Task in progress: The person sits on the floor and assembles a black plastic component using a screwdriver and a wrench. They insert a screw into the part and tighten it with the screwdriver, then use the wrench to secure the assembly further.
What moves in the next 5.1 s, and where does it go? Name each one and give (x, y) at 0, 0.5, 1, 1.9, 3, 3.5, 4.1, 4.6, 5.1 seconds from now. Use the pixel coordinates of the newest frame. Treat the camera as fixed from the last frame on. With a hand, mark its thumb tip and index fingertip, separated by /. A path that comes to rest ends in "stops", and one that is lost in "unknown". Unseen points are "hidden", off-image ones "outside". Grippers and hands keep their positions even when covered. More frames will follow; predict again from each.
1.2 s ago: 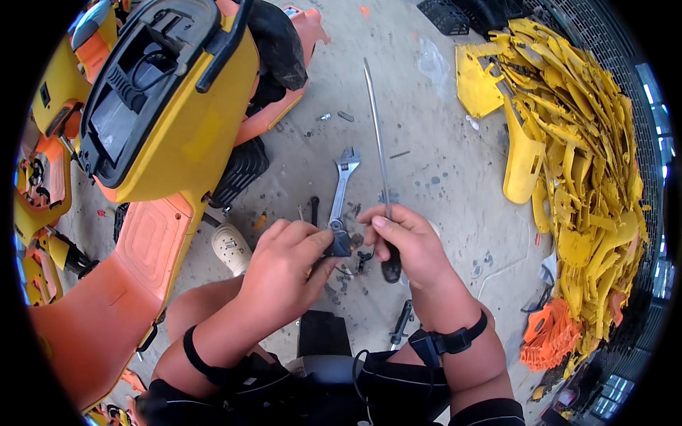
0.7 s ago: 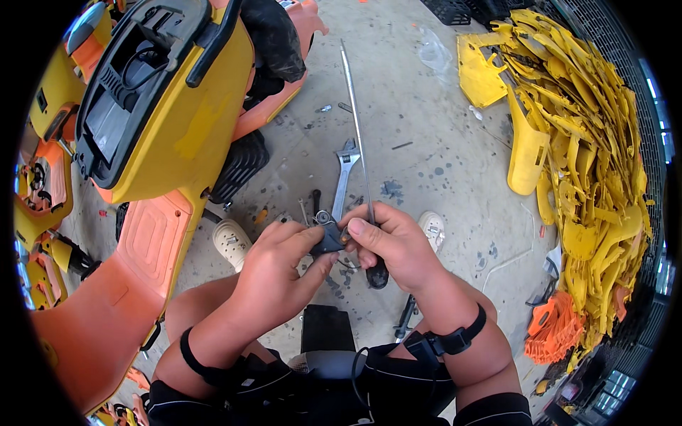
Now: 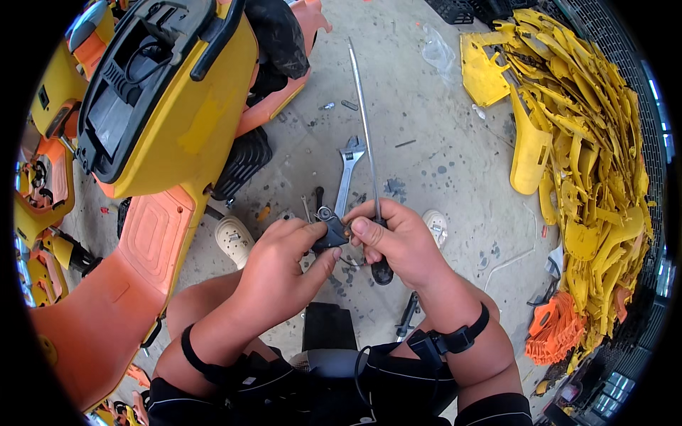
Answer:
small black plastic and metal component: (331, 231) (313, 218) (334, 186) (352, 204) (379, 200) (356, 169) (350, 176) (367, 182) (352, 179)
long black-handled screwdriver: (372, 170) (393, 170) (373, 166) (390, 217) hidden (497, 159) (401, 169) (403, 227) (616, 295)
left hand: (332, 257)/(325, 234) (322, 239)/(309, 229) (339, 205)/(335, 195) (346, 211)/(344, 211) (372, 210)/(365, 204) (353, 190)/(350, 180) (343, 199)/(338, 195) (350, 202)/(339, 200) (346, 198)/(334, 204)
right hand: (355, 220)/(347, 220) (378, 214)/(371, 194) (386, 240)/(391, 226) (400, 253)/(405, 248) (396, 268)/(401, 264) (427, 209)/(425, 210) (397, 231)/(411, 242) (407, 245)/(416, 247) (482, 252)/(470, 255)

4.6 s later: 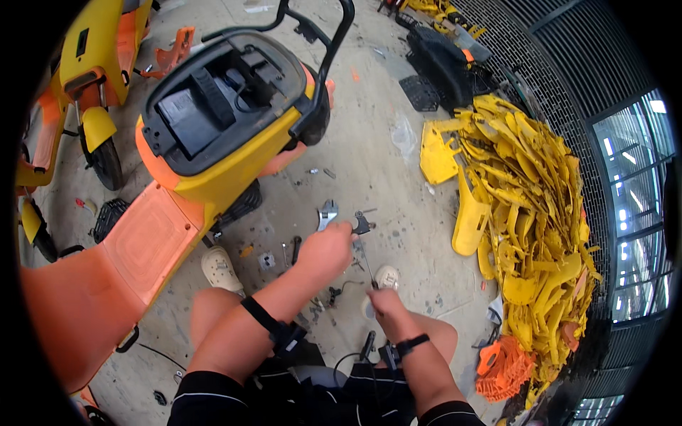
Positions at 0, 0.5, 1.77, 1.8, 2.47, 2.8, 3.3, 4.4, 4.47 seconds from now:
small black plastic and metal component: (361, 225) (351, 222) (360, 213) (365, 215) (358, 209) (358, 209) (368, 216) (366, 242) (363, 242)
long black-handled screwdriver: (368, 266) (511, 262) (534, 291) (522, 303) (575, 336) (341, 277) (359, 272) (402, 235) (406, 232)
left hand: (349, 236)/(341, 236) (347, 234)/(335, 238) (352, 222)/(342, 227) (356, 223)/(345, 228) (351, 221)/(341, 226) (349, 218)/(339, 222) (362, 226)/(353, 228) (355, 249)/(348, 244) (350, 248)/(344, 244)
right hand: (372, 279)/(377, 282) (434, 252)/(427, 257) (500, 271)/(473, 286) (441, 276)/(426, 288) (530, 298)/(501, 306) (333, 301)/(334, 310) (363, 281)/(366, 285) (389, 280)/(393, 289) (394, 273)/(399, 282)

